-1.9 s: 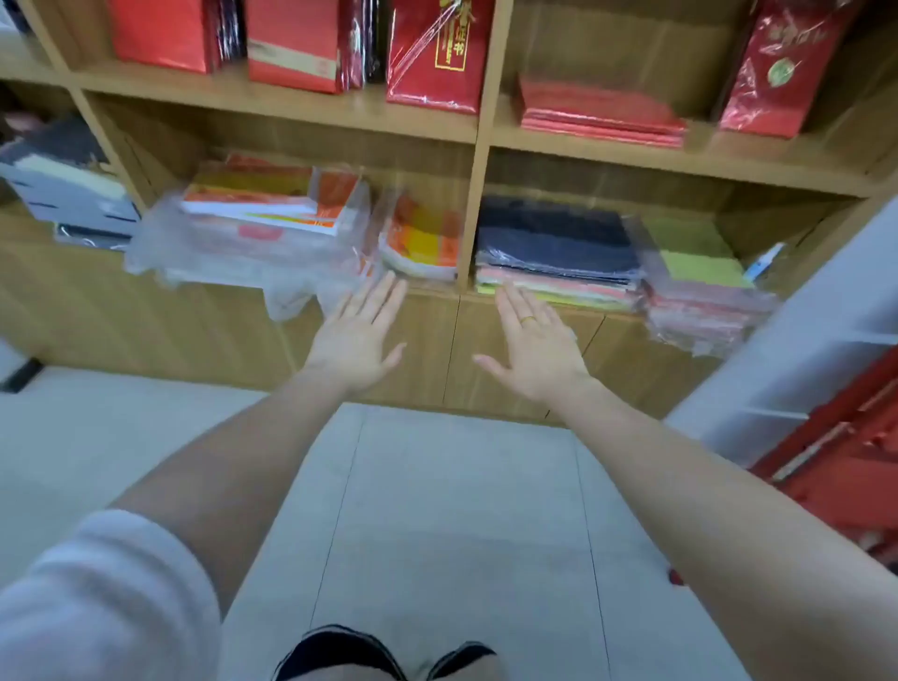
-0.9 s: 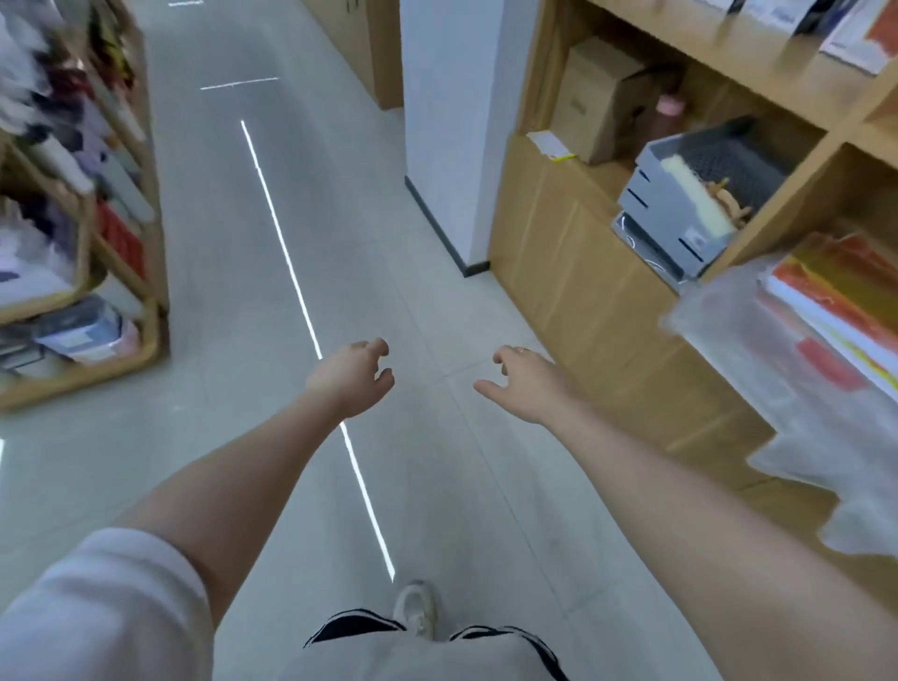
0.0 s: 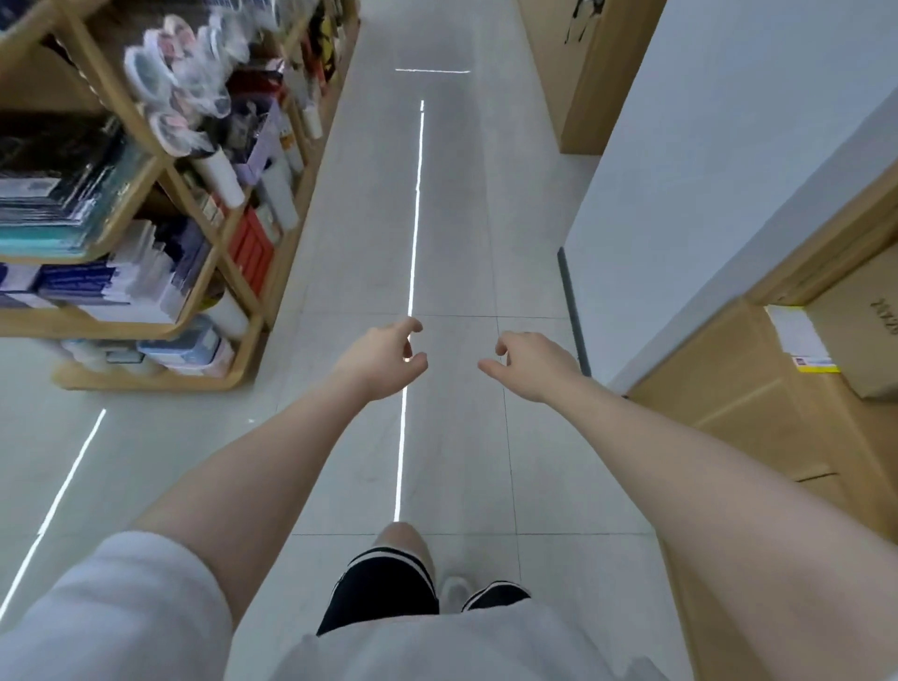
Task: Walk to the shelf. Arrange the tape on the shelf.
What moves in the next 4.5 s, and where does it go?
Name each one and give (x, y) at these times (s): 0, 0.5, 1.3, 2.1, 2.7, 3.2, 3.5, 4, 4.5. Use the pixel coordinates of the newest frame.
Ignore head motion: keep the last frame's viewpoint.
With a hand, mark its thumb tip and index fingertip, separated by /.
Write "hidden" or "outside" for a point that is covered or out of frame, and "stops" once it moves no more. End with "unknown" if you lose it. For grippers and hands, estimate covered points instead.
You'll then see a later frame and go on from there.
left hand: (423, 348)/(419, 321) (377, 170)/(374, 164) (400, 7)/(397, 9) outside outside outside outside outside outside
right hand: (481, 356)/(500, 349) (431, 176)/(446, 181) (434, 2)/(442, 15) outside outside outside outside outside outside

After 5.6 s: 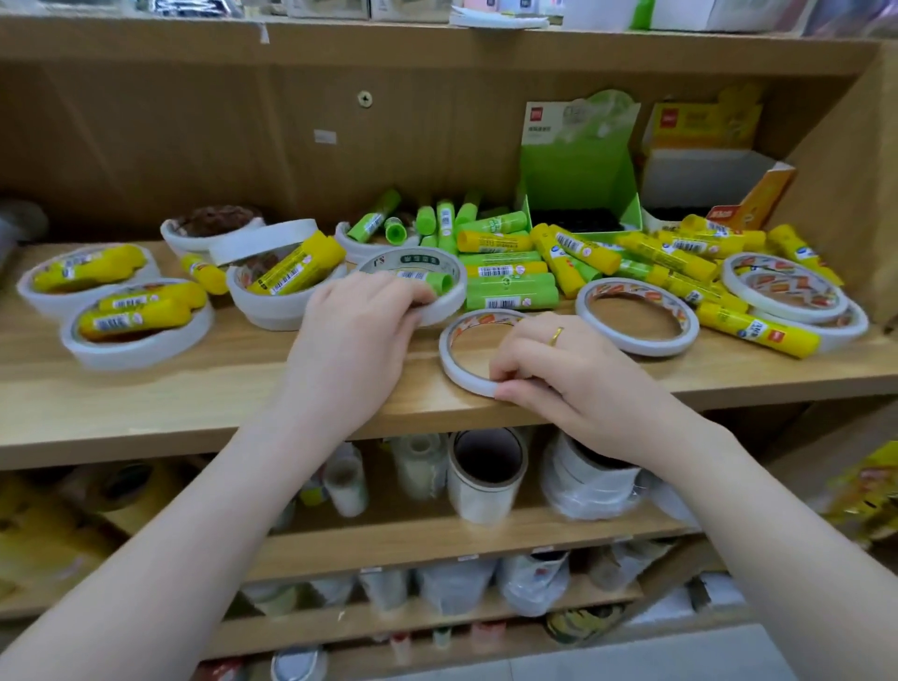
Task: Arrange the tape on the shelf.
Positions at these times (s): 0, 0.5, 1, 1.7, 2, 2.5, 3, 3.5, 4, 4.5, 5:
thin white tape roll with orange-printed core: (487, 352) (515, 365) (508, 369) (546, 358) (559, 354) (537, 353) (524, 357) (520, 362) (607, 364) (642, 358) (488, 367)
white tape roll with green-printed core: (411, 282) (513, 334) (502, 347) (538, 329) (547, 326) (526, 329) (515, 334) (514, 340) (599, 342) (629, 337) (475, 351)
white tape roll with orange-printed core: (637, 316) (629, 315) (554, 292) (566, 274) (571, 290) (547, 306) (533, 310) (528, 315) (619, 315) (655, 317) (497, 334)
pair of stacked white tape rolls: (789, 298) (789, 298) (789, 298) (789, 298) (789, 298) (789, 298) (789, 298) (789, 298) (790, 301) (804, 242) (568, 237)
yellow glue stick: (758, 330) (758, 330) (758, 330) (674, 331) (638, 306) (651, 308) (622, 306) (621, 223) (623, 237) (623, 237) hidden
left hand: (418, 305)/(429, 292) (528, 402)/(525, 351) (511, 403)/(497, 311) (597, 379)/(574, 304) (615, 367)/(568, 316) (598, 377)/(527, 353) (565, 392)/(530, 350) (561, 401)/(534, 357) (631, 402)/(610, 359) (669, 390)/(657, 359) (513, 416)/(504, 387)
right hand: (488, 377)/(499, 375) (609, 345)/(597, 314) (584, 327)/(558, 303) (654, 334)/(643, 308) (626, 315)/(630, 278) (644, 313)/(627, 286) (599, 317)/(593, 276) (598, 233)/(634, 206) (762, 282)/(766, 278) (814, 284)/(809, 279) (599, 276)/(581, 265)

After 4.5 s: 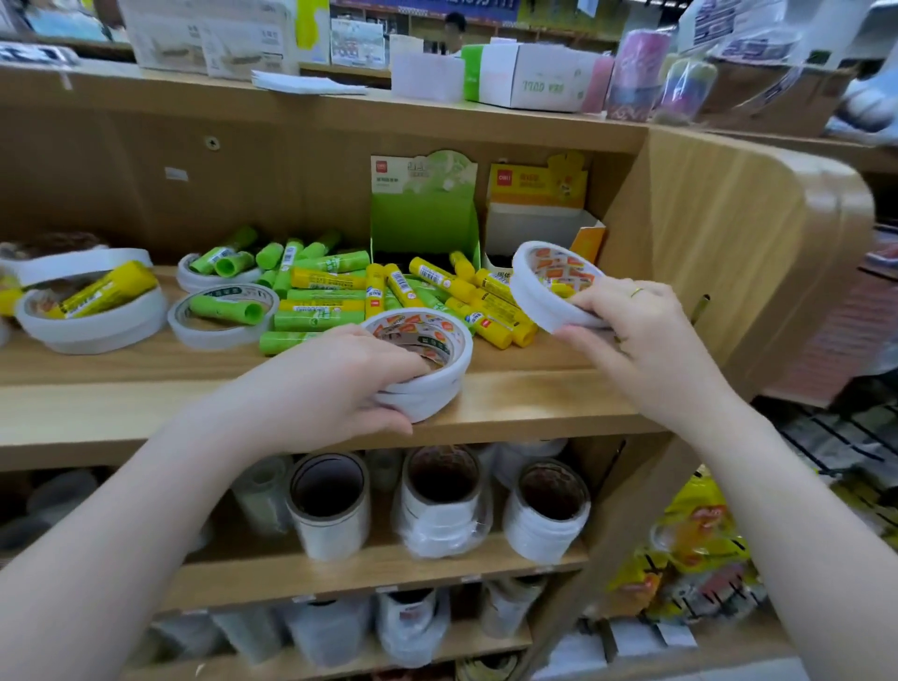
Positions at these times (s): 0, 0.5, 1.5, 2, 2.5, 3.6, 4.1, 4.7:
thin white tape roll with orange-printed core: (414, 390) (271, 393) (172, 390) (201, 382) (202, 380) (126, 385) (162, 378) (133, 389)
white tape roll with green-printed core: (415, 371) (259, 380) (99, 371) (151, 367) (153, 367) (31, 374) (85, 369) (59, 375)
white tape roll with orange-printed core: (415, 351) (257, 361) (113, 357) (159, 355) (160, 357) (49, 360) (101, 356) (68, 357)
pair of stacked white tape rolls: (561, 289) (336, 274) (157, 300) (155, 285) (152, 290) (34, 300) (75, 299) (54, 316)
green glue stick: (297, 341) (297, 341) (266, 370) (358, 290) (301, 307) (317, 303) stops
green glue stick: (226, 310) (226, 310) (226, 310) (226, 310) (226, 310) (209, 302) (395, 305) (344, 309)
left hand: (421, 421)/(427, 391) (272, 443)/(274, 414) (129, 414)/(157, 282) (186, 398)/(176, 296) (189, 405)/(168, 289) (55, 413)/(66, 305) (137, 410)/(99, 315) (125, 422)/(47, 378)
right hand: (554, 327)/(563, 322) (353, 311)/(355, 301) (268, 384)/(285, 355) (364, 295)/(374, 261) (308, 291)/(293, 255) (235, 293)/(223, 302) (380, 305)/(401, 293) (344, 285)/(358, 260)

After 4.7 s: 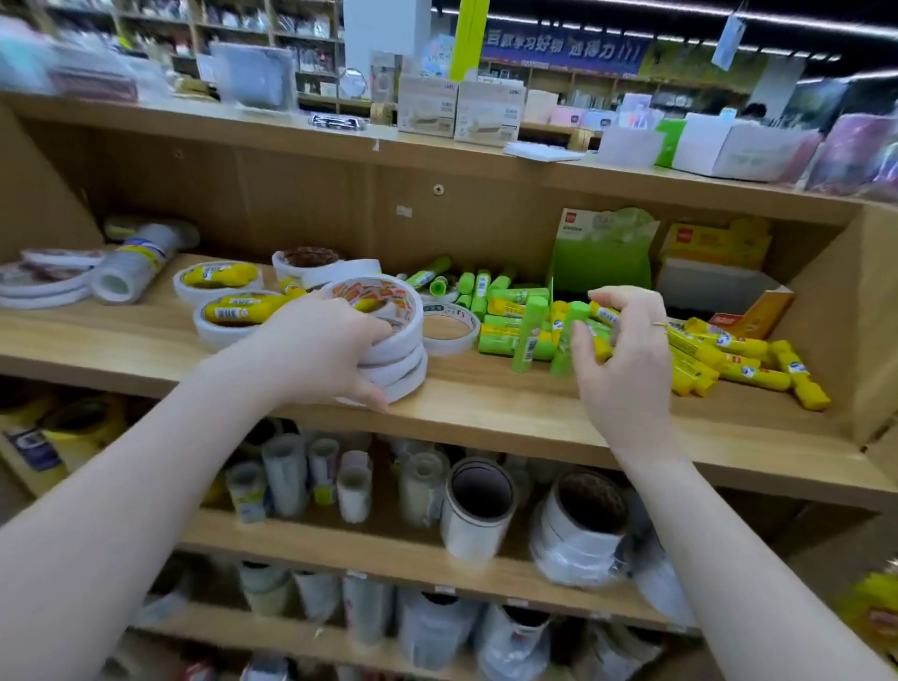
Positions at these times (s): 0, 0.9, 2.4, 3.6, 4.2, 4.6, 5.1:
thin white tape roll with orange-printed core: (379, 376) (243, 380) (239, 334) (252, 312) stops
white tape roll with green-printed core: (375, 358) (72, 309) (99, 317) stops
white tape roll with orange-printed core: (373, 345) (76, 288) (116, 302) stops
pair of stacked white tape rolls: (369, 315) (71, 246) (127, 279) stops
bunch of yellow glue sticks: (248, 307) (249, 309) (393, 275) (330, 251) (346, 270) (323, 278) (295, 285)
yellow glue stick: (353, 293) (353, 293) (353, 293) (302, 230) (319, 248) (291, 255) (261, 256)
yellow glue stick: (293, 291) (293, 291) (293, 291) (276, 289) (288, 277) (234, 247) (207, 294)
left hand: (396, 401)/(359, 358) (107, 342)/(32, 308) (186, 350)/(206, 349) (235, 263)/(238, 263) (246, 275)/(260, 264) (183, 228)/(200, 216) (143, 277)/(172, 250)
right hand: (576, 319)/(590, 300) (202, 302)/(216, 286) (370, 285)/(368, 252) (307, 277)/(319, 258) (320, 286)/(327, 263) (309, 283)/(309, 267) (257, 307)/(285, 283)

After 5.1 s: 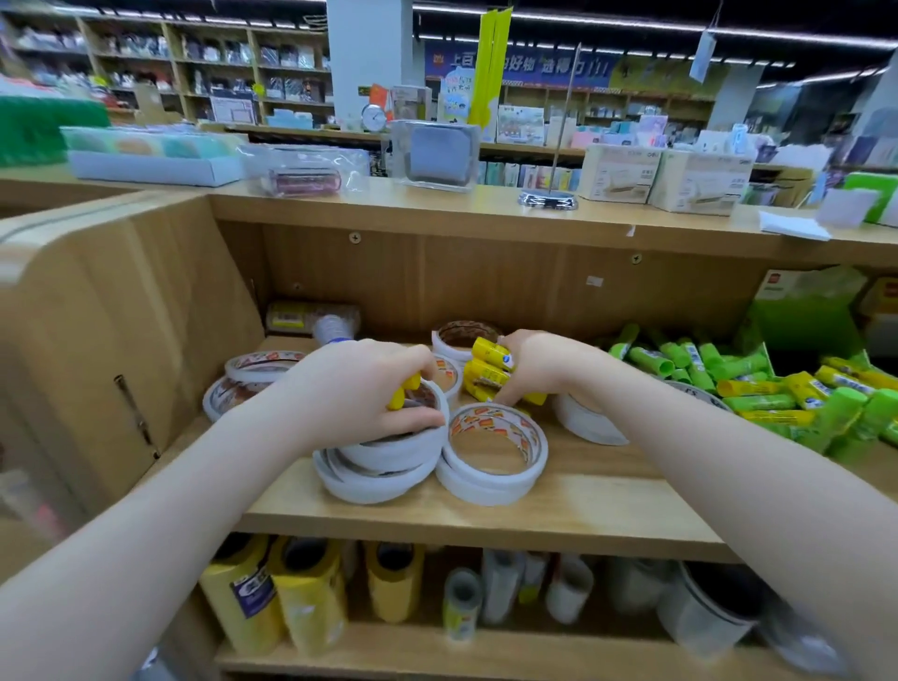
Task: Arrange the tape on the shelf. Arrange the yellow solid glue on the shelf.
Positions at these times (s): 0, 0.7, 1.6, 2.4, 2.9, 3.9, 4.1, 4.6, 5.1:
bunch of yellow glue sticks: (492, 371) (670, 382) outside hidden hidden hidden hidden hidden hidden
yellow glue stick: (495, 354) (712, 366) hidden hidden hidden hidden hidden hidden hidden
yellow glue stick: (403, 389) (585, 427) outside outside outside outside outside outside outside
left hand: (449, 412)/(443, 368) (578, 428)/(603, 408) outside outside outside outside outside outside outside
right hand: (491, 409)/(501, 375) (633, 417)/(641, 386) outside outside outside outside outside outside outside

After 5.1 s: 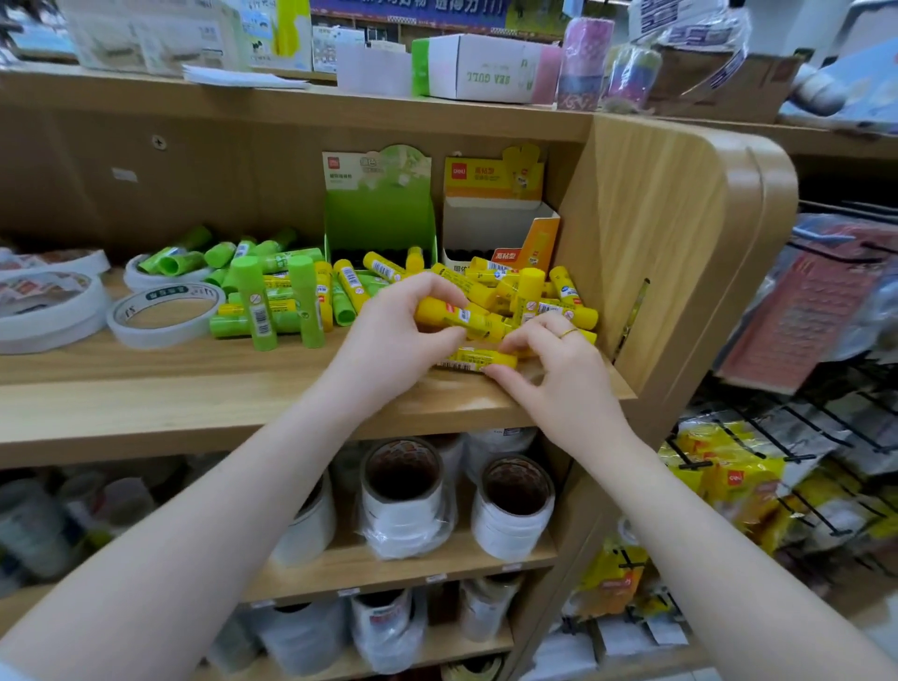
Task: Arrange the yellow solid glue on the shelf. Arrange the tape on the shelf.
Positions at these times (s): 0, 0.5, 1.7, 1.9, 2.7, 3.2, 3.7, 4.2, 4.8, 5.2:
yellow glue stick: (477, 361) (489, 348) (536, 323) (533, 319) (489, 369) (470, 357) (489, 323) (558, 335) (542, 326) (542, 326)
yellow glue stick: (455, 316) (455, 328) (449, 318) (451, 316) (409, 363) (426, 375) (418, 326) (455, 309) (448, 312) (448, 312)
left hand: (464, 331)/(468, 311) (474, 337)/(458, 289) (466, 354)/(444, 299) (461, 357)/(433, 271) (422, 351)/(412, 330) (442, 351)/(410, 311) (407, 352)/(391, 282) (457, 323)/(436, 261) (446, 332)/(413, 264) (208, 335)/(222, 305)
right hand: (485, 368)/(504, 355) (497, 355)/(513, 348) (519, 336)/(538, 288) (516, 335)/(559, 266) (471, 307)/(479, 318) (450, 362)/(448, 321) (482, 331)/(486, 303) (531, 327)/(555, 307) (523, 326)/(584, 260) (285, 333)/(286, 333)

